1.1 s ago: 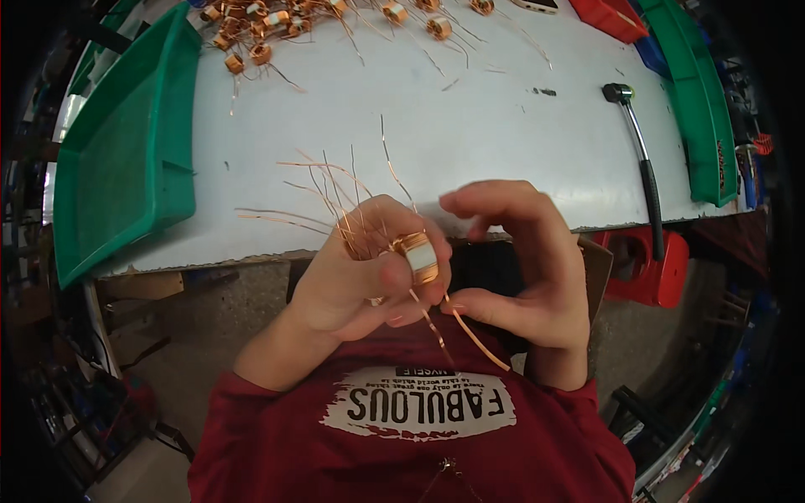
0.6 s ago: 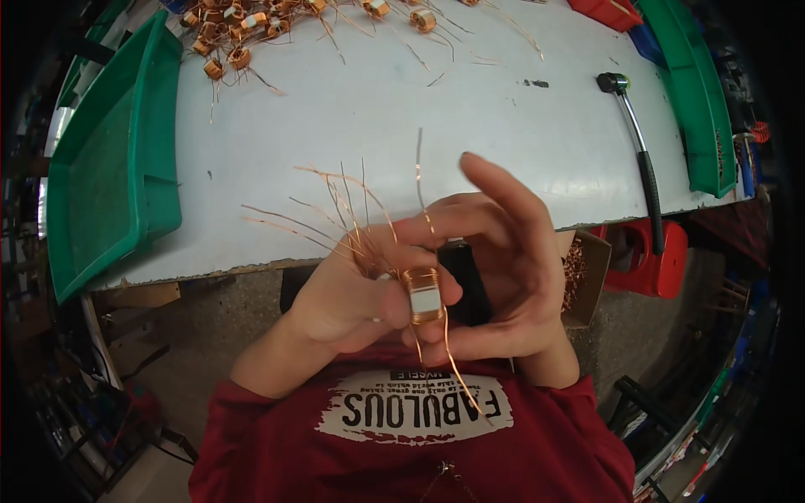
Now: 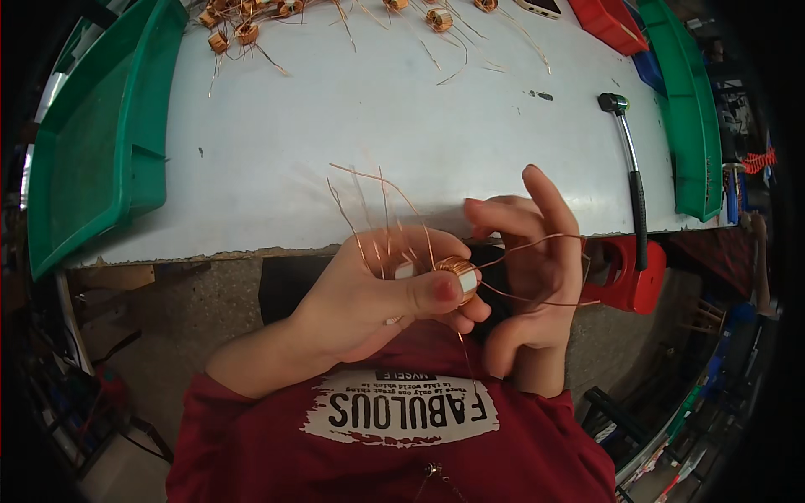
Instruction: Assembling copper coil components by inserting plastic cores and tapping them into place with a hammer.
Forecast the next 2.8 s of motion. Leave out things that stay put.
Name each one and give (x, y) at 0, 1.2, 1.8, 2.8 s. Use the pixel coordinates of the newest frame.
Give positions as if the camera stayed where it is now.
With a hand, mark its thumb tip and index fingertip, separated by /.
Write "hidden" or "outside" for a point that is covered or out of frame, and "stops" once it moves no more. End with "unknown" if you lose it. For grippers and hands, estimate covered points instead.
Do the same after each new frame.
copper coil with white band: (459, 279) (424, 331) (346, 331) (375, 187)
bunch of copper coils: (395, 268) (396, 329) (307, 327) (344, 203)
copper coil: (485, 4) (485, 4) (485, 4) (540, 34)
left hand: (461, 289)/(467, 255) (460, 354)/(471, 317) (353, 384)/(362, 290) (381, 134)/(368, 157)
right hand: (466, 328)/(536, 155) (481, 306)/(437, 278) (656, 218)/(638, 223) (531, 42)/(542, 15)

